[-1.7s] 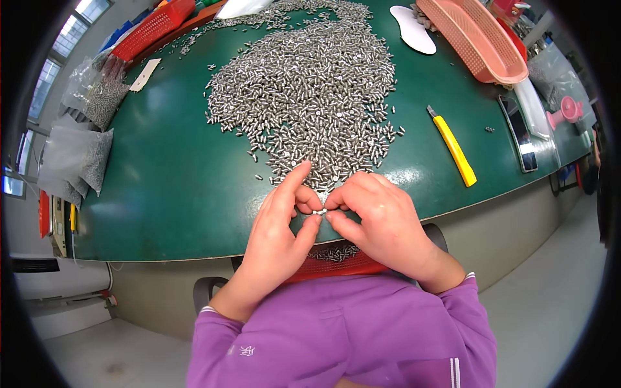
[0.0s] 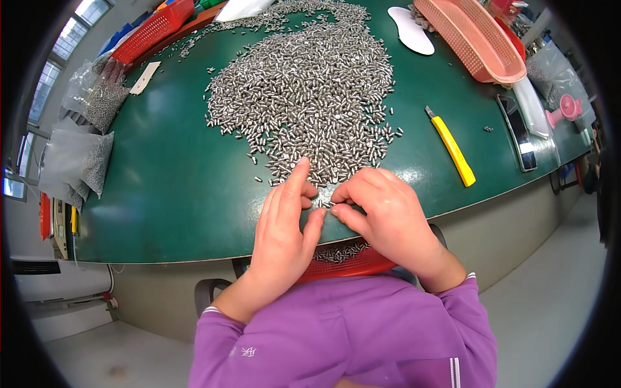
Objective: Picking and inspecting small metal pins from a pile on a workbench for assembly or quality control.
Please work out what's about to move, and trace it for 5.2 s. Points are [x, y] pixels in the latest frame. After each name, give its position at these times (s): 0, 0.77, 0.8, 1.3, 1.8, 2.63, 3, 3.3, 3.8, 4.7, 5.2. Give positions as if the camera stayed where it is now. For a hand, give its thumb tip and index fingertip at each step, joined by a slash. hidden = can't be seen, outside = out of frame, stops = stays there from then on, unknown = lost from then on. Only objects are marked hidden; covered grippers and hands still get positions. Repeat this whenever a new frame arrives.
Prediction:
left hand: [316, 211]/[306, 157] [317, 212]/[314, 161] [317, 212]/[315, 161] [316, 213]/[314, 164] [315, 213]/[311, 163] [307, 222]/[300, 162] [293, 212]/[282, 155] [312, 206]/[307, 154] [317, 203]/[315, 155] [319, 214]/[313, 161] [315, 211]/[309, 161]
right hand: [341, 210]/[344, 200] [338, 210]/[344, 204] [338, 210]/[344, 203] [336, 206]/[341, 201] [335, 208]/[339, 201] [335, 218]/[334, 203] [328, 235]/[325, 223] [336, 219]/[330, 205] [337, 202]/[341, 195] [336, 202]/[338, 198] [334, 206]/[336, 199]

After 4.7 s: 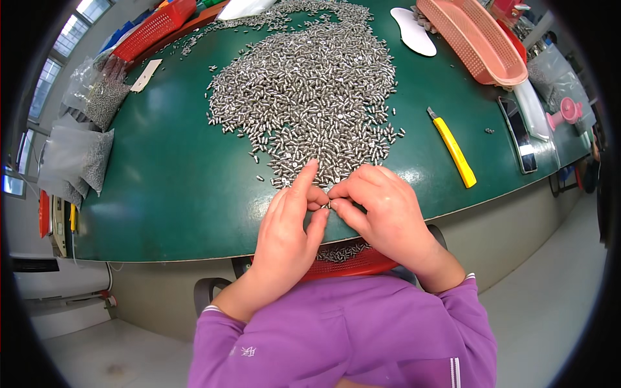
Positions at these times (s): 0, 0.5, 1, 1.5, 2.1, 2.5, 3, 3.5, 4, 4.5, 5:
left hand: [321, 213]/[316, 161] [316, 210]/[312, 160] [312, 216]/[309, 165] [305, 217]/[301, 164] [314, 206]/[310, 152] [317, 209]/[316, 157] [314, 208]/[312, 160] [311, 212]/[309, 162] [314, 214]/[307, 164] [313, 212]/[308, 161] [303, 215]/[291, 158]
right hand: [338, 202]/[340, 198] [336, 206]/[338, 199] [333, 211]/[334, 205] [332, 216]/[328, 201] [349, 212]/[347, 198] [338, 204]/[335, 192] [338, 209]/[339, 203] [337, 211]/[334, 203] [333, 204]/[333, 197] [331, 210]/[333, 203] [332, 215]/[330, 197]

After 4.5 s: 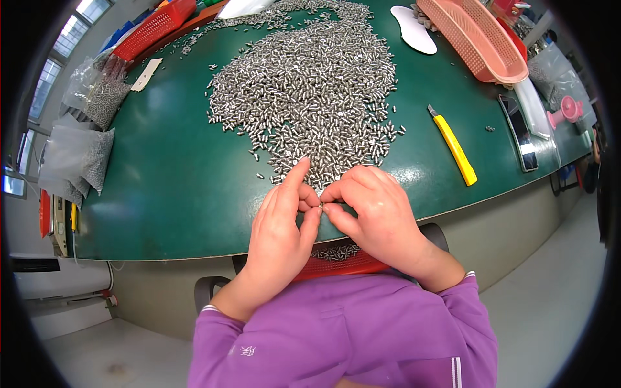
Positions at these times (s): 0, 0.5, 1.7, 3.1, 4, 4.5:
left hand: [313, 210]/[308, 159] [303, 213]/[291, 156] [314, 205]/[313, 156] [311, 208]/[298, 155] [313, 210]/[302, 154] [289, 204]/[268, 148]
right hand: [331, 208]/[333, 201] [332, 213]/[329, 194] [338, 205]/[338, 197] [334, 203]/[336, 197] [336, 206]/[339, 200] [324, 220]/[322, 207]

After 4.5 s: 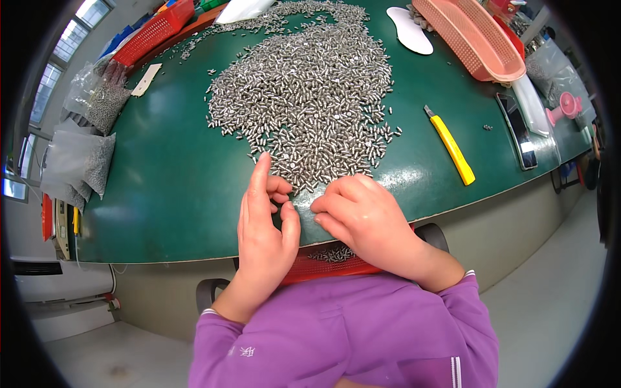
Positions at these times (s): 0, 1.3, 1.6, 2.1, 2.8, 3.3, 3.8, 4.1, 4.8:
small bunch of metal pins: hidden [326, 200] [328, 203] [328, 203] [321, 208] stops
left hand: [287, 206]/[265, 152] [314, 208]/[314, 158] [314, 210]/[317, 159] [309, 206]/[314, 159] [314, 215]/[309, 167] [314, 218]/[312, 169] [312, 216]/[308, 166] [312, 214]/[308, 166] [314, 219]/[305, 165]
right hand: [321, 221]/[319, 209] [343, 201]/[341, 191] [343, 201]/[340, 195] [337, 199]/[330, 190] [333, 212]/[335, 201] [334, 212]/[339, 205] stops

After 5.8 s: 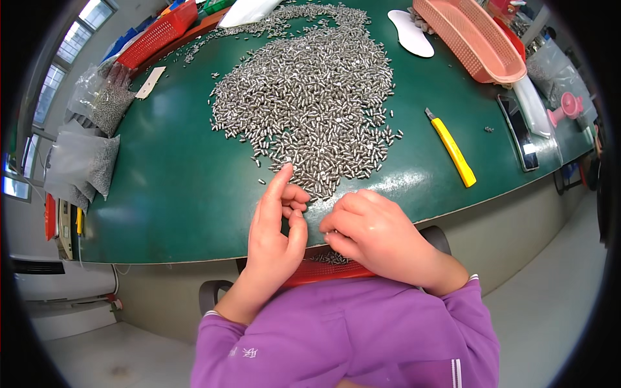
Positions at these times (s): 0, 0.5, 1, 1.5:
left hand: [297, 213]/[287, 162] [314, 214]/[307, 165] [313, 212]/[313, 165] [314, 216]/[314, 168]
right hand: [331, 240]/[328, 226] [335, 209]/[333, 197] [333, 215]/[335, 204] [334, 215]/[334, 207]

